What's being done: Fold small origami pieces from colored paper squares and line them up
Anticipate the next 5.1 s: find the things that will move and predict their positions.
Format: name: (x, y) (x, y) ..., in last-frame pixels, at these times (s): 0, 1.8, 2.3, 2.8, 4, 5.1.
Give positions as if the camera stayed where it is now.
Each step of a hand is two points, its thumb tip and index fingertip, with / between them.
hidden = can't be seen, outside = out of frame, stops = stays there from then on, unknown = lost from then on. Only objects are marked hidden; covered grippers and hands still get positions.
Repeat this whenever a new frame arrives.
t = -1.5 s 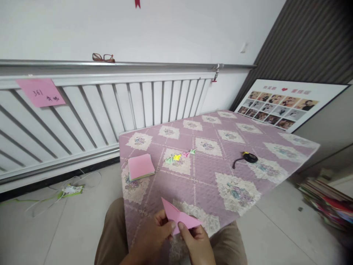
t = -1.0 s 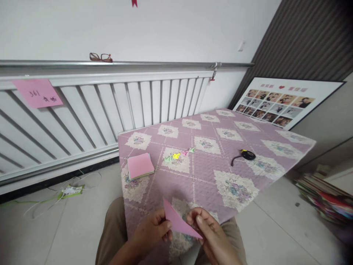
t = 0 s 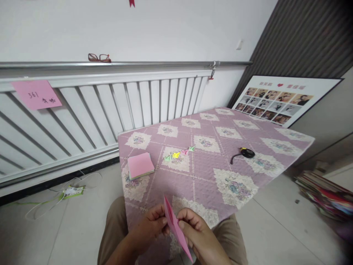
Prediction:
pink folded origami paper: (176, 227) (181, 220) (179, 209) (179, 226) (177, 224) (177, 215)
left hand: (172, 219)/(172, 220) (170, 227)/(180, 215) (174, 227)/(183, 223) (168, 223)/(169, 227) (167, 220)/(167, 227) (166, 222)/(164, 226)
right hand: (177, 218)/(176, 223) (181, 225)/(174, 219) (183, 222)/(174, 216) (184, 221)/(178, 227) unknown

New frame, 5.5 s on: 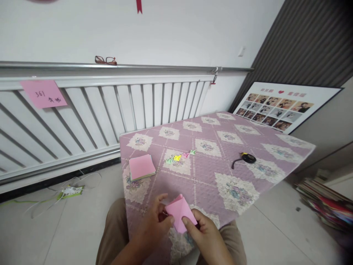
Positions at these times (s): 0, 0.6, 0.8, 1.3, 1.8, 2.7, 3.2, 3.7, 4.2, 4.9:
pink folded origami paper: (180, 213) (185, 208) (185, 208) (187, 204) (190, 204) (190, 203) (190, 203) (186, 207) (187, 209) (182, 213)
left hand: (174, 220)/(171, 202) (181, 225)/(176, 227) (181, 226)/(177, 227) (176, 220)/(177, 222) (176, 215)/(178, 219) (173, 213)/(175, 218) (176, 217)/(178, 213) (180, 219)/(178, 224) (180, 223)/(178, 228) (181, 225)/(182, 229)
right hand: (182, 217)/(184, 226) (186, 211)/(188, 221) (186, 211)/(188, 220) (187, 209)/(187, 216) (188, 209)/(186, 207) (189, 209)/(186, 211) (190, 209)/(188, 214) (187, 212)/(186, 218) (188, 211)/(189, 222) (186, 214)/(187, 214)

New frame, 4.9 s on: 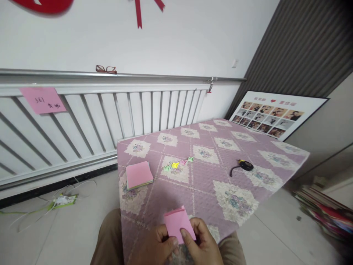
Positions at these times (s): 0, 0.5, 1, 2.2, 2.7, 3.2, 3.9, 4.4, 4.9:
pink folded origami paper: (179, 225) (180, 235) (178, 232) (166, 225) (166, 225) (167, 227) (170, 225) stops
left hand: (178, 238)/(180, 243) (179, 246)/(179, 253) (175, 242)/(174, 252) (169, 237)/(168, 248) (171, 236)/(168, 247) (167, 234)/(167, 239) (160, 224)/(159, 227) (167, 232)/(171, 227) unknown
right hand: (183, 227)/(184, 226) (179, 226)/(179, 231) (180, 220)/(178, 229) (170, 226)/(175, 239) (172, 225)/(175, 238) (174, 226)/(178, 240) (173, 226)/(178, 236) (177, 226)/(177, 234) (181, 231)/(180, 231)

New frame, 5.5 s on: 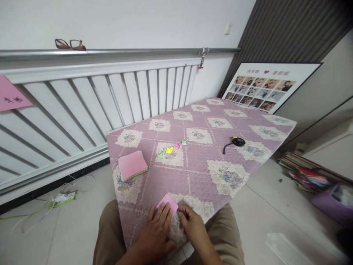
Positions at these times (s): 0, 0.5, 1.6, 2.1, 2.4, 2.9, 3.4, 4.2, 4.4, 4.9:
right hand: (179, 212)/(175, 210) (178, 209)/(177, 209) (179, 205)/(180, 209) (177, 204)/(179, 208) (178, 204)/(179, 210) (173, 210)/(166, 205) (171, 220)/(163, 207) (173, 229)/(163, 212) (173, 226)/(165, 211) (168, 214)/(167, 209)

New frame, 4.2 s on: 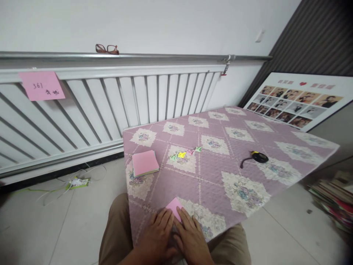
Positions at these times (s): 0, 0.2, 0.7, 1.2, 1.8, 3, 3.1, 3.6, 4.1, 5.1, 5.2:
left hand: (178, 251)/(176, 215) (177, 249)/(175, 215) (161, 212)/(165, 206) (166, 207)/(167, 207) (168, 204)/(170, 205) (168, 208)/(167, 209) (168, 208)/(168, 209) (167, 211)/(167, 212) (166, 212)/(166, 213) (166, 215)/(167, 215) (166, 215)/(167, 215)
right hand: (179, 235)/(171, 215) (180, 232)/(172, 215) (176, 219)/(175, 213) (177, 219)/(175, 213) (177, 220)/(175, 214) (184, 211)/(184, 211) (184, 211)/(184, 212) (182, 212)/(183, 216) (183, 212)/(183, 217) stops

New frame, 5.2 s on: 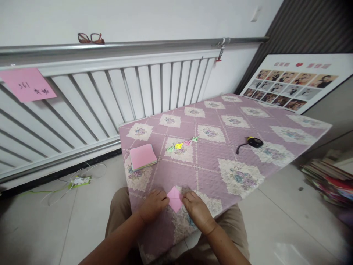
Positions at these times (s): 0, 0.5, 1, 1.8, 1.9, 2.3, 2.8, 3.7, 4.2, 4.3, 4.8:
left hand: (166, 203)/(167, 203) (166, 205)/(167, 204) (170, 205)/(172, 201) (171, 207)/(175, 199) (170, 207)/(174, 199) (162, 206)/(169, 199) (160, 205)/(167, 196) (173, 216)/(179, 203) stops
right hand: (183, 201)/(180, 202) (184, 202)/(179, 201) (185, 202)/(179, 201) (183, 210)/(175, 200) (183, 210)/(174, 199) (179, 209)/(173, 199) (180, 208)/(173, 199) (186, 209)/(181, 199) (180, 193)/(179, 187) (179, 192)/(177, 187) (180, 191)/(178, 191)

